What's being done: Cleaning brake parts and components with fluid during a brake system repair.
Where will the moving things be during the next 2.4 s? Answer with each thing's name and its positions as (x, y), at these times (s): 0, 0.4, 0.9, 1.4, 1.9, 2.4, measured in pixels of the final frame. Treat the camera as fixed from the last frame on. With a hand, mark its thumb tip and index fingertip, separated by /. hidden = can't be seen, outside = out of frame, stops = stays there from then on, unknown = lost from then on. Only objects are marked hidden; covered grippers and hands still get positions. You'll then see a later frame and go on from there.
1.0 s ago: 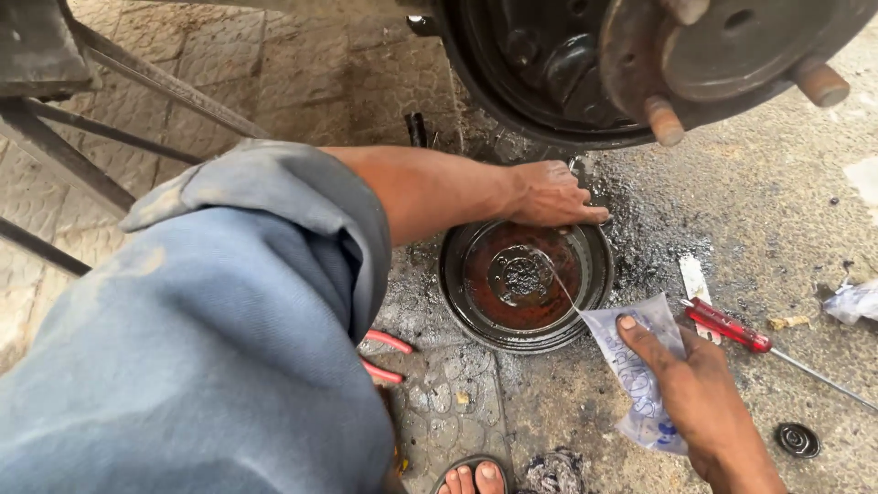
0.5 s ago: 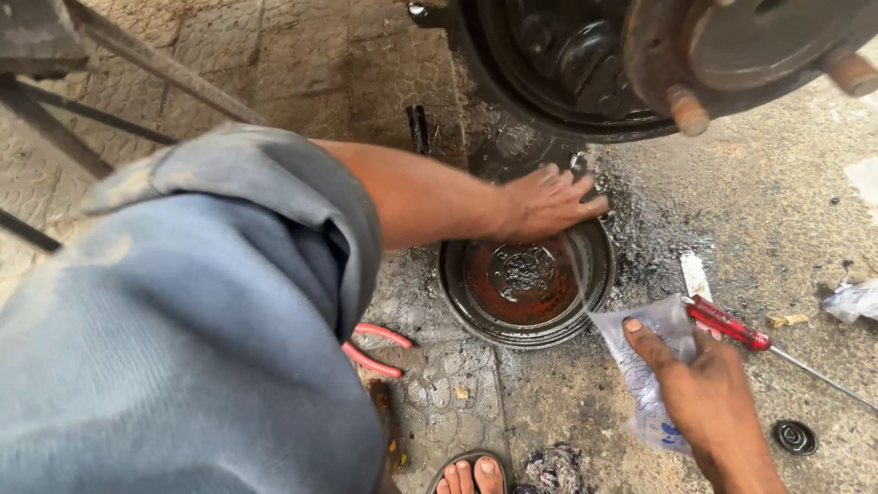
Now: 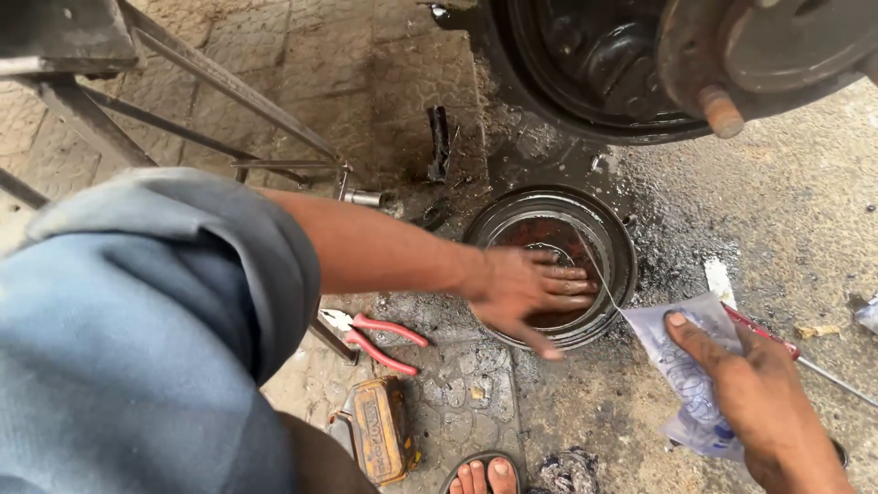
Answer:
clear plastic fluid pouch with blue print: (690, 370) (672, 364) (674, 356) (636, 348) (665, 363) (685, 355)
left hand: (555, 353)/(585, 293) (499, 247)/(563, 236) (472, 260)/(519, 241) (498, 306)/(470, 270) (547, 359)/(514, 351) (576, 349)/(573, 321)
right hand: (674, 327)/(676, 342) (661, 319)/(658, 339) (665, 306)/(658, 327) (633, 303)/(610, 320) (642, 316)/(634, 339) (648, 325)/(701, 342)

